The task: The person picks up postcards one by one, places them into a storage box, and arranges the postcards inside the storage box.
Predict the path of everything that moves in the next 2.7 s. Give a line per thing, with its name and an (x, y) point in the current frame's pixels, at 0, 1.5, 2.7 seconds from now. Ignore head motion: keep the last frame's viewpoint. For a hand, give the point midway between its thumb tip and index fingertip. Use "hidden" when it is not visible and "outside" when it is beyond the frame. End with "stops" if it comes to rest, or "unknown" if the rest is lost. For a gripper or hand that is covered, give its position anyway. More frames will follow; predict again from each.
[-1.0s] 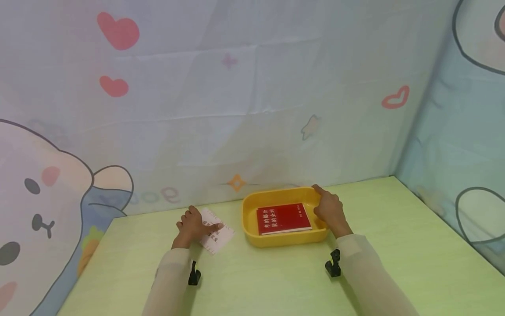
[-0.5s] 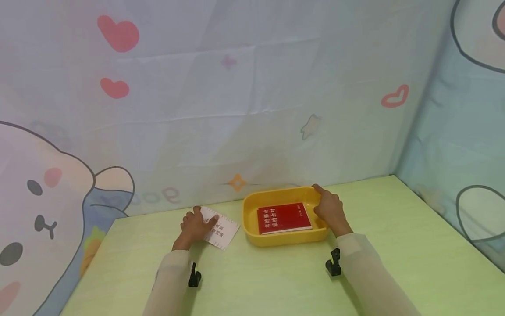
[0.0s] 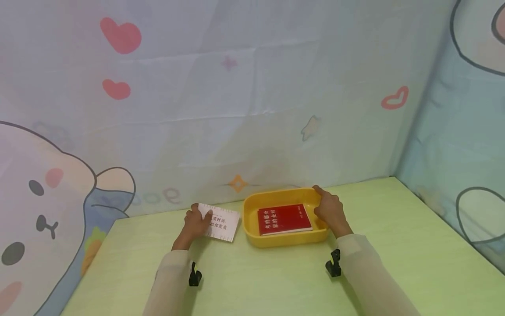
white postcard with red text: (218, 222) (224, 205) (253, 199)
left hand: (214, 204) (216, 193) (241, 185)

